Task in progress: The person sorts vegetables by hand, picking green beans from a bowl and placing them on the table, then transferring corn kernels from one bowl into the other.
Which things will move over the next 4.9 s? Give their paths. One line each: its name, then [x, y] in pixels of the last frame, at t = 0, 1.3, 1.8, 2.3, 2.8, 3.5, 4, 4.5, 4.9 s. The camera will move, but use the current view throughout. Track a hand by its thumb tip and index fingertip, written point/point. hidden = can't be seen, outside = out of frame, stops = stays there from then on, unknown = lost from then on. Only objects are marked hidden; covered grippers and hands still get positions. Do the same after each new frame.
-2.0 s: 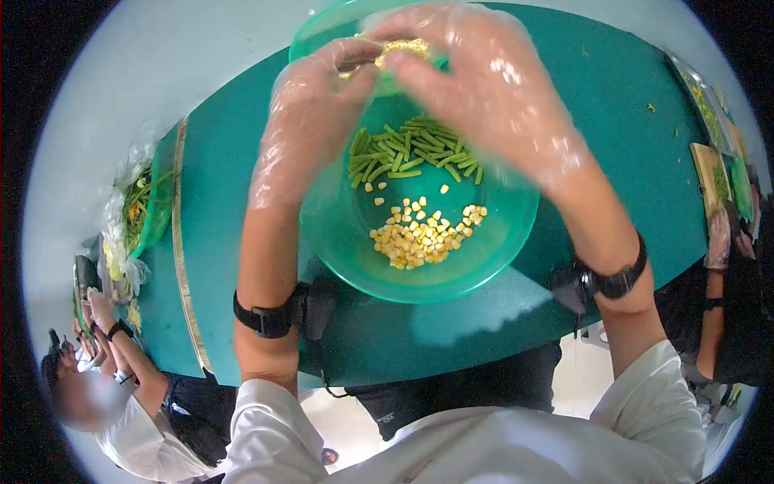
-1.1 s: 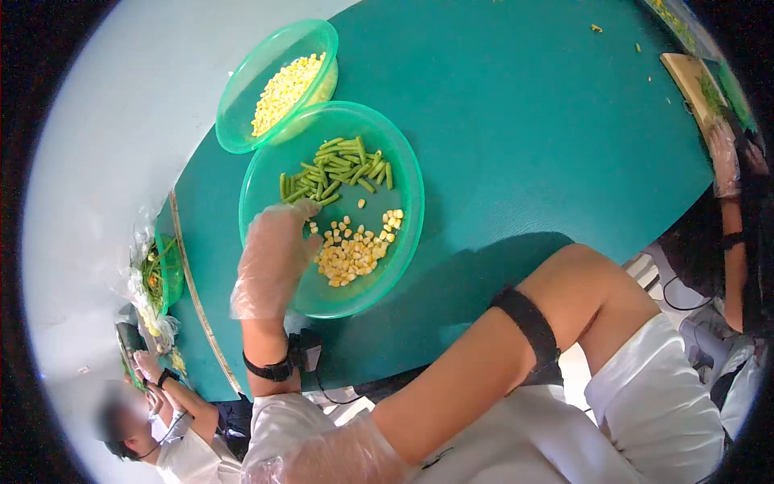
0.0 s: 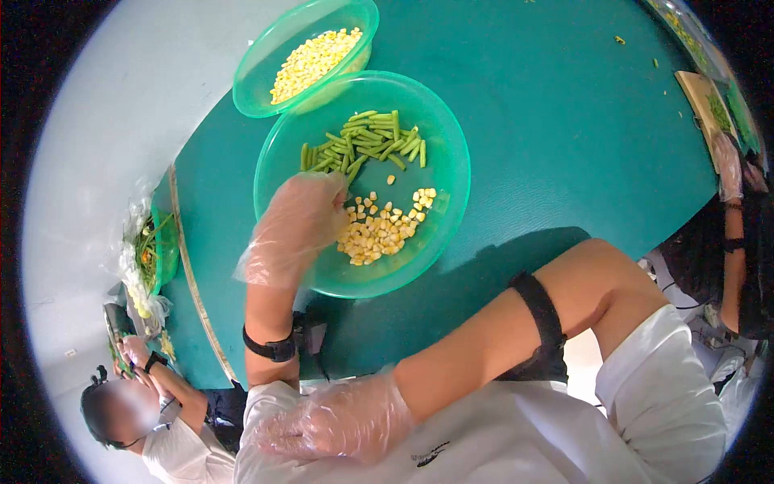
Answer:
yellow corn kernel: [342, 207] [308, 161] [325, 167] [273, 84] hidden hidden hidden hidden hidden
left hand: [332, 205]/[332, 199] [298, 175]/[297, 164] [304, 176]/[309, 164] [269, 87]/[264, 89] [272, 97]/[269, 79] [297, 143]/[301, 123] [322, 167]/[329, 141] [344, 191]/[356, 172] [356, 179]/[354, 178]
right hand: [330, 448]/[276, 439] [413, 285]/[415, 243] [640, 387]/[632, 352] unknown

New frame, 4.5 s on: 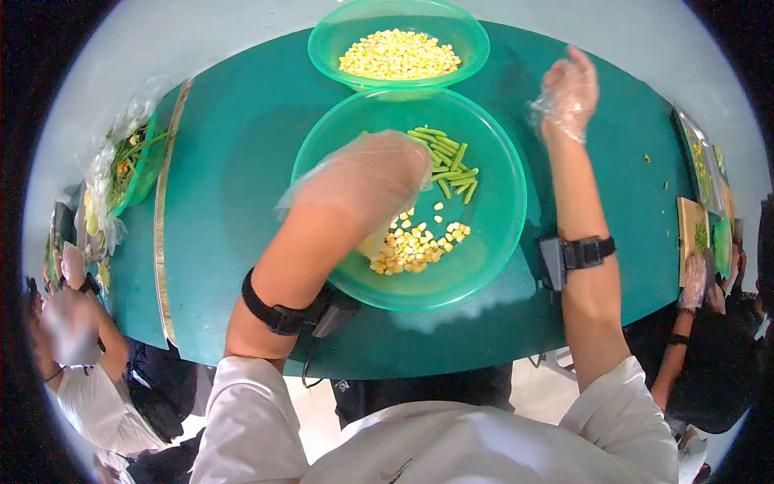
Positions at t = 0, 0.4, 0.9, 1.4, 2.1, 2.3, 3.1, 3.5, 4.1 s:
left hand: [393, 196]/[409, 183] [408, 190]/[406, 187] [401, 201]/[400, 188] [404, 188]/[400, 184] [413, 154]/[419, 139] [422, 212]/[426, 202] [418, 206]/[413, 202] [415, 204]/[411, 200] [419, 199]/[414, 188]
right hand: [562, 61]/[568, 50] [536, 69]/[541, 58] [532, 69]/[537, 57] [530, 68]/[534, 57] [529, 69]/[533, 57] [528, 70]/[532, 58] [529, 72]/[529, 61] [522, 86]/[519, 75] [543, 139]/[538, 126]

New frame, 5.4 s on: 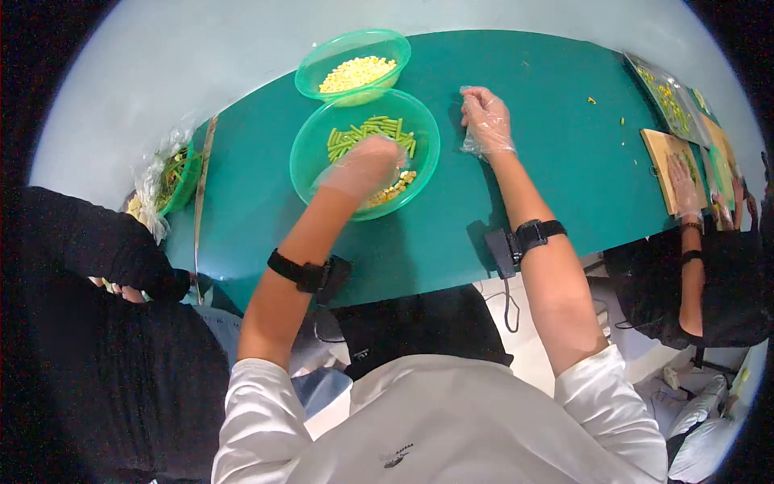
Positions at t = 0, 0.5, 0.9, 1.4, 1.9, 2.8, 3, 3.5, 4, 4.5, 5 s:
yellow corn kernel: [398, 172] [396, 146] [327, 83] hidden hidden hidden hidden hidden hidden hidden hidden
left hand: [389, 168]/[393, 164] [388, 152]/[383, 148] [329, 83]/[324, 80] [319, 154]/[313, 157] [341, 170]/[339, 170] [350, 180]/[355, 167] [349, 177]/[351, 170] [355, 179]/[356, 175] [351, 154]/[350, 150] [348, 170]/[358, 150] [363, 187]/[368, 183]

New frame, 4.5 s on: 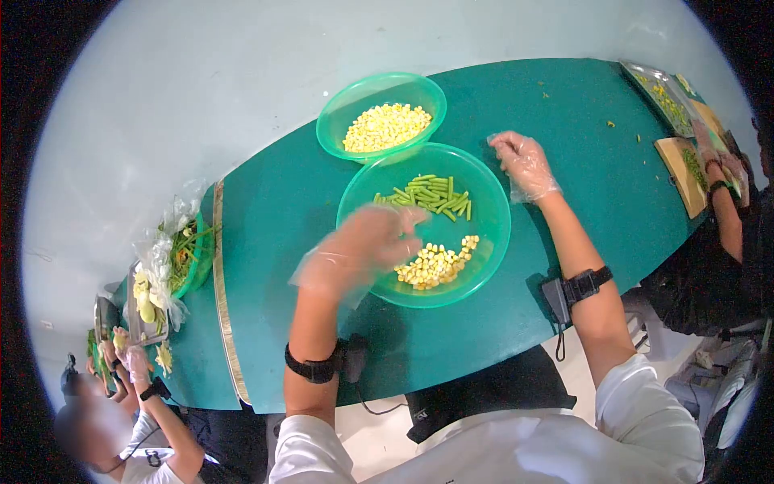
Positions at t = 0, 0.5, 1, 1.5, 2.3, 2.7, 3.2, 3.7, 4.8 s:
left hand: [413, 247]/[418, 222] [427, 262]/[431, 256] [425, 260]/[435, 254] [411, 264]/[416, 255] [427, 255]/[435, 238] [428, 253]/[427, 251] [437, 253]/[431, 248] [368, 165]/[347, 136] [412, 264]/[414, 260]

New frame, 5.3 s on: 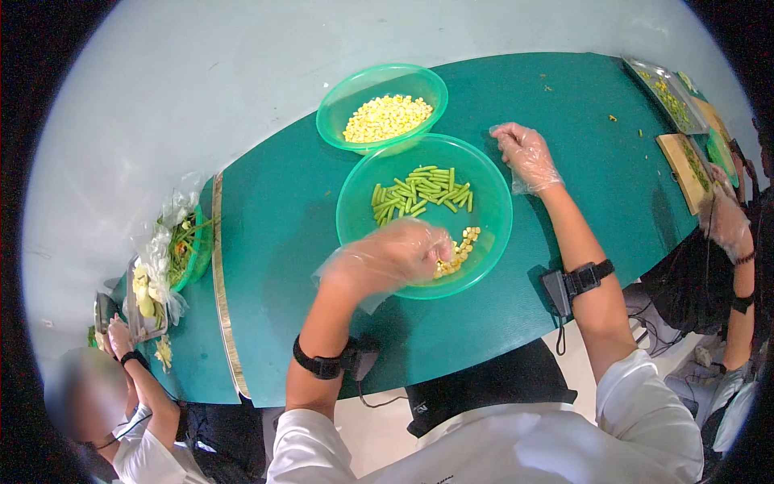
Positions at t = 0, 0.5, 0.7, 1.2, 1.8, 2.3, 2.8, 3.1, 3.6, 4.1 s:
left hand: [436, 263]/[440, 257] [399, 176]/[371, 125] [437, 241]/[442, 204] [446, 256]/[452, 249] [452, 253]/[450, 246] [445, 260]/[444, 250] [393, 162]/[371, 135] [432, 264]/[441, 235] [431, 250]/[436, 240] [438, 249]/[441, 241]

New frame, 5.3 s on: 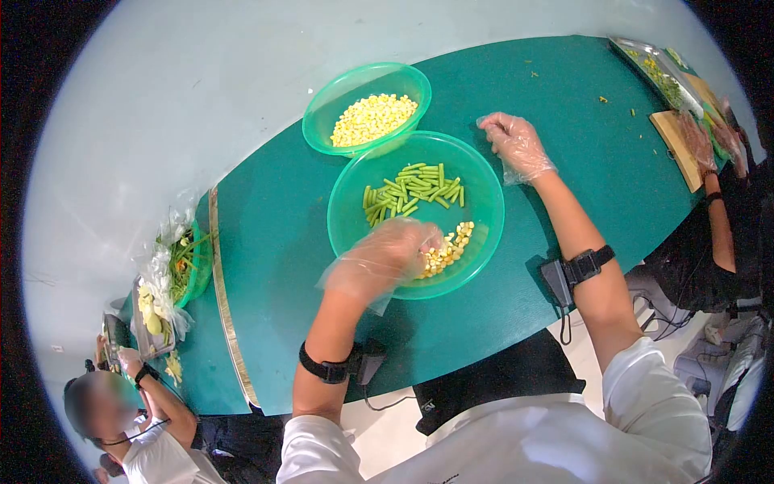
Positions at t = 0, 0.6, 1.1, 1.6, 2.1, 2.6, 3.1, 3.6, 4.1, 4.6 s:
yellow corn kernel: [432, 250] [387, 86] hidden hidden hidden hidden hidden hidden hidden hidden
left hand: [421, 249]/[431, 243] [383, 165]/[346, 122] [422, 262]/[427, 250] [425, 253]/[421, 248] [399, 158]/[352, 122] [349, 167]/[329, 147] [349, 174]/[341, 169] stops
right hand: [487, 128]/[482, 128] [486, 127]/[481, 127] [486, 127]/[481, 127] [486, 127]/[481, 127] [488, 128]/[481, 127] [486, 120]/[481, 122] [393, 244]/[380, 235] [406, 255]/[404, 255] [374, 144]/[363, 103] [406, 241]/[400, 224]

